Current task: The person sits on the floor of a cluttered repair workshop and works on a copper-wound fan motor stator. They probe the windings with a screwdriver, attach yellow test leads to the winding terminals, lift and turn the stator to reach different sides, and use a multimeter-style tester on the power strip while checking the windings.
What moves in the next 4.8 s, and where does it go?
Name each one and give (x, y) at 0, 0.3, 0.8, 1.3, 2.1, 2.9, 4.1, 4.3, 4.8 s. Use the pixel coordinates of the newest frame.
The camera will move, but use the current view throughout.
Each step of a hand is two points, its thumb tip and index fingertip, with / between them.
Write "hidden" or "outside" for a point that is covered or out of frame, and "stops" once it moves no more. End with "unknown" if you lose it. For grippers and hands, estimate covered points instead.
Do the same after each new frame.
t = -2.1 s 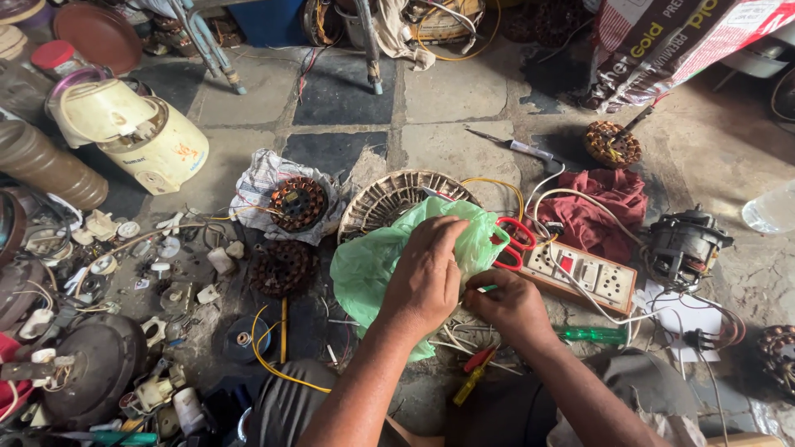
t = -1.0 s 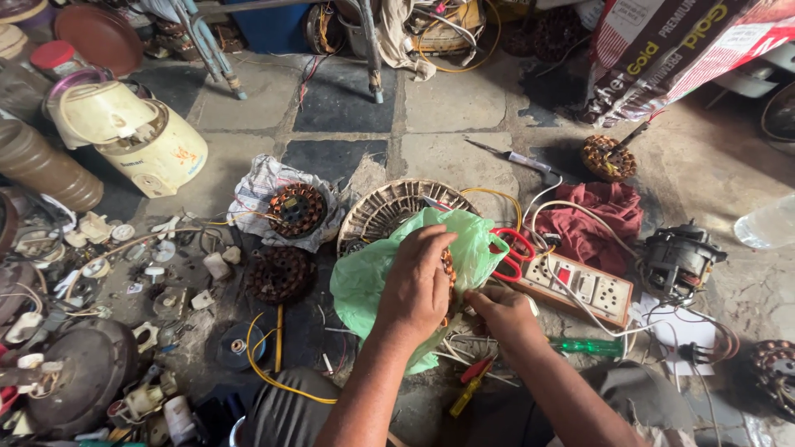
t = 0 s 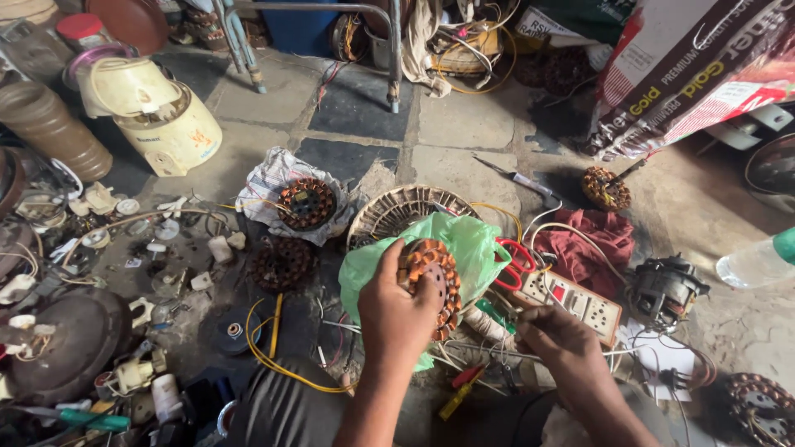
copper-wound fan stator: (431, 286) (457, 273) (453, 286) (486, 316) (458, 315) (486, 329) (455, 342) (448, 344) (457, 354)
small red sandpaper piece: hidden hidden hidden hidden hidden (512, 317) (525, 337) (524, 339) (508, 360)
left hand: (426, 274)/(403, 242) (460, 283)/(429, 231) (453, 290)/(424, 242) (479, 341)/(456, 293) (447, 317)/(400, 265) (481, 342)/(445, 300) (382, 346)/(426, 296) (396, 378)/(429, 316) (477, 418)/(397, 277)
right hand: (524, 331)/(522, 325) (489, 322)/(485, 304) (580, 328)/(580, 312) (520, 314)/(514, 305) (566, 314)/(563, 306) (513, 329)/(503, 329) (529, 347)/(499, 332) (523, 350)/(496, 329) (512, 375)/(501, 369)

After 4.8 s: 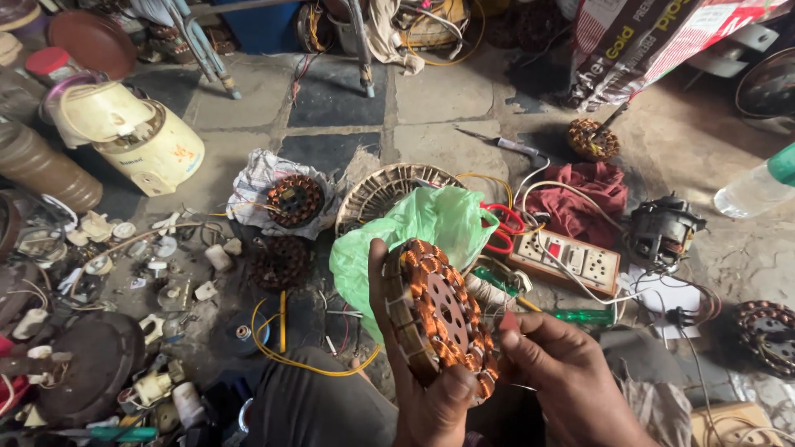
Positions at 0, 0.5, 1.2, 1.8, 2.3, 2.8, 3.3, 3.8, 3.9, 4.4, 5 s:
copper-wound fan stator: (440, 320) (445, 327) (437, 326) (432, 349) (449, 371) (423, 355) (440, 341) (440, 339) (442, 337) (450, 340) (454, 342)
small red sandpaper piece: (507, 323) hidden hidden hidden (495, 354) hidden hidden hidden (580, 341) hidden hidden
left hand: (456, 376)/(378, 256) (478, 393)/(380, 261) (460, 352)/(387, 255) (442, 381)/(364, 279) (386, 367)/(394, 314) (346, 279)/(442, 223) (391, 353)/(418, 285) (369, 323)/(422, 293) (361, 318)/(424, 293) (387, 315)/(438, 288) (474, 415)/(419, 275)
right hand: (513, 336)/(502, 332) (542, 340)/(534, 334) (549, 363)/(543, 355) (634, 308)/(635, 299) (509, 372)/(493, 358) (584, 313)/(572, 311) (517, 399)/(512, 389) (625, 320)/(608, 312) (609, 339)/(585, 330) (522, 394)/(516, 385) (569, 343)/(569, 333)

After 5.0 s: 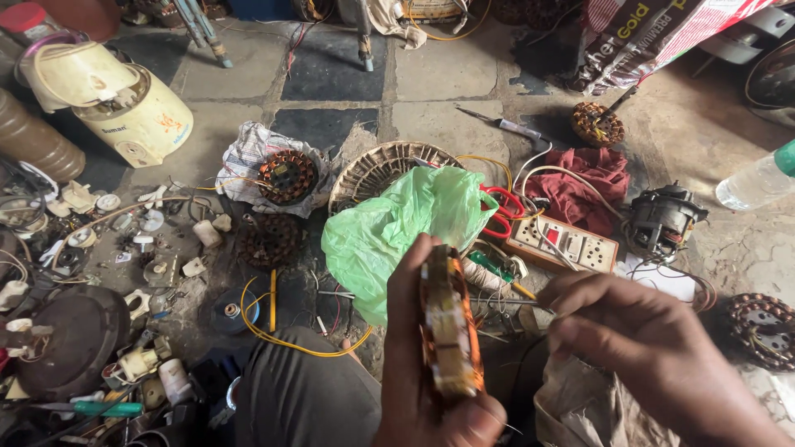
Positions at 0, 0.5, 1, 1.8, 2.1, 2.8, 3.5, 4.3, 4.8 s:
copper-wound fan stator: (450, 325) (447, 338) (420, 323) (438, 332) (447, 333) (452, 336) (461, 338) (466, 334) (464, 331)
small red sandpaper piece: hidden hidden hidden hidden (499, 345) (556, 264) hidden hidden hidden
left hand: (469, 401)/(415, 255) (471, 401)/(398, 249) (349, 328)/(386, 277) (371, 311)/(414, 235) (366, 297)/(439, 275) (367, 289)/(448, 273) (380, 294)/(460, 281) (409, 301)/(454, 276) (439, 327)/(422, 260)
right hand: (564, 329)/(565, 319) (550, 331)/(550, 298) (523, 336)/(517, 327) (557, 311)/(546, 303) (515, 368)/(497, 353) (566, 277)/(557, 277) (538, 370)/(520, 349) (554, 345)/(534, 324) (532, 333)/(508, 301)

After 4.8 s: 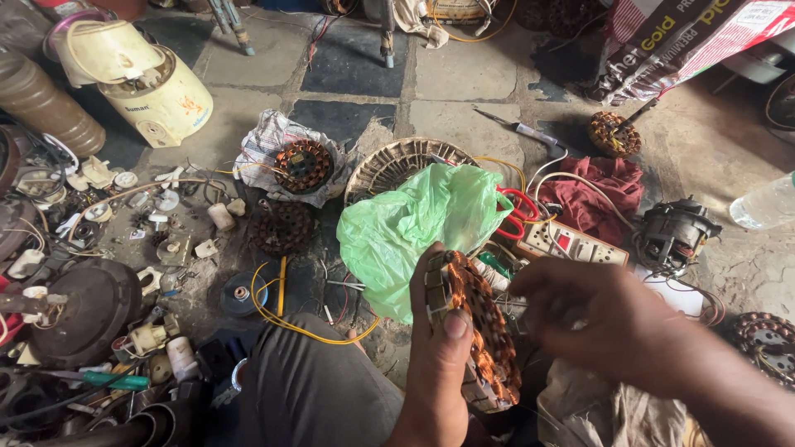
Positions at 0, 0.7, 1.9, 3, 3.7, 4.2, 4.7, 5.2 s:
copper-wound fan stator: (475, 327) (452, 324) (455, 342) (430, 341) (450, 327) (450, 309) (451, 298) (469, 301)
small red sandpaper piece: hidden (514, 316) (569, 293) hidden hidden hidden hidden hidden
left hand: (452, 319)/(434, 256) (370, 295)/(443, 261) (462, 383)/(404, 253) (369, 274)/(401, 237) (381, 302)/(435, 267) (404, 295)/(433, 245) (493, 380)/(361, 222) (512, 394)/(389, 223)
right hand: (541, 334)/(518, 302) (526, 340)/(511, 324) (579, 304)/(567, 301) (632, 321)/(612, 311) (513, 381)/(501, 361) (601, 335)/(594, 325) (599, 363)/(578, 359) (556, 364)/(549, 336)

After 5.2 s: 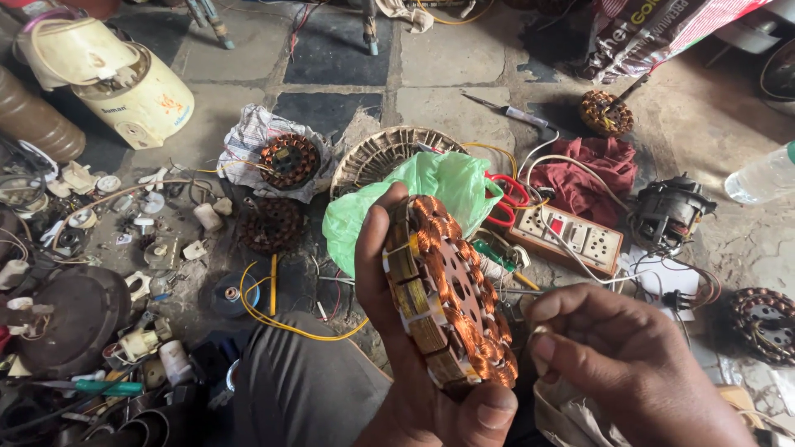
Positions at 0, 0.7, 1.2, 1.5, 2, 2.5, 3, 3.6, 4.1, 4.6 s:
copper-wound fan stator: (450, 294) (459, 285) (444, 278) (433, 277) (444, 290) (401, 277) (425, 278) (415, 281) (413, 282) (423, 292)
yellow tester screwdriver: hidden hidden hidden hidden hidden (461, 337) hidden hidden (566, 303) (559, 300)
small red sandpaper piece: hidden hidden hidden hidden (518, 323) hidden hidden (614, 387) hidden hidden
left hand: (492, 391)/(368, 215) (487, 372)/(382, 201) (426, 310)/(377, 199) (400, 289)/(378, 205) (395, 287)/(430, 244) (330, 285)/(370, 233) (351, 297)/(389, 191) (329, 289)/(384, 203) (335, 306)/(375, 210) (346, 319)/(371, 207)
right hand: (551, 350)/(543, 322) (572, 338)/(566, 323) (545, 368)/(539, 353) (664, 292)/(663, 281) (523, 341)/(511, 326) (647, 323)/(635, 307) (543, 358)/(520, 333) (465, 337)/(450, 308) (587, 288)/(556, 285) (580, 291)/(550, 279)

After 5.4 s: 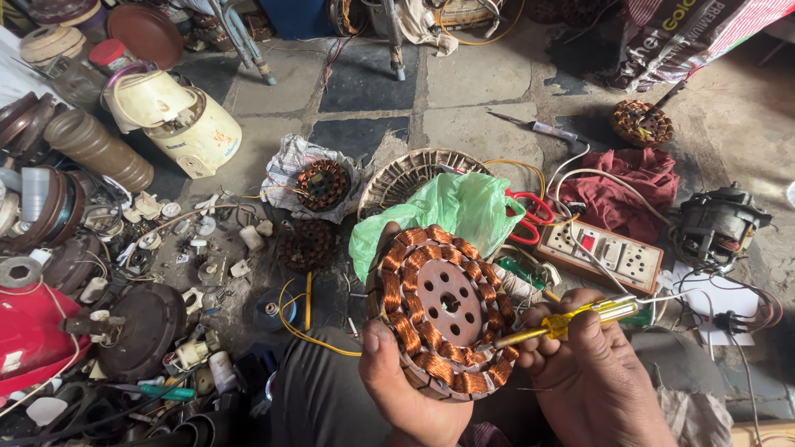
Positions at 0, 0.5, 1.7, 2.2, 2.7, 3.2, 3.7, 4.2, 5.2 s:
yellow tester screwdriver: (562, 324) (556, 333) (557, 331) (555, 329) (552, 326) (636, 304) (581, 336) (563, 339) (568, 344)
left hand: (366, 330)/(396, 233) (366, 330)/(398, 234) (349, 322)/(408, 262) (353, 324)/(398, 250) (352, 323)/(409, 261) (346, 311)/(414, 261) (354, 323)/(403, 255) (359, 325)/(406, 255) (349, 328)/(400, 272)
right hand: (596, 322)/(570, 306) (602, 322)/(569, 307) (582, 334)/(569, 317) (580, 330)/(569, 311) (578, 326)/(564, 310) (685, 297)/(649, 284) (597, 339)/(587, 321) (584, 340)/(575, 322) (589, 340)/(577, 327)

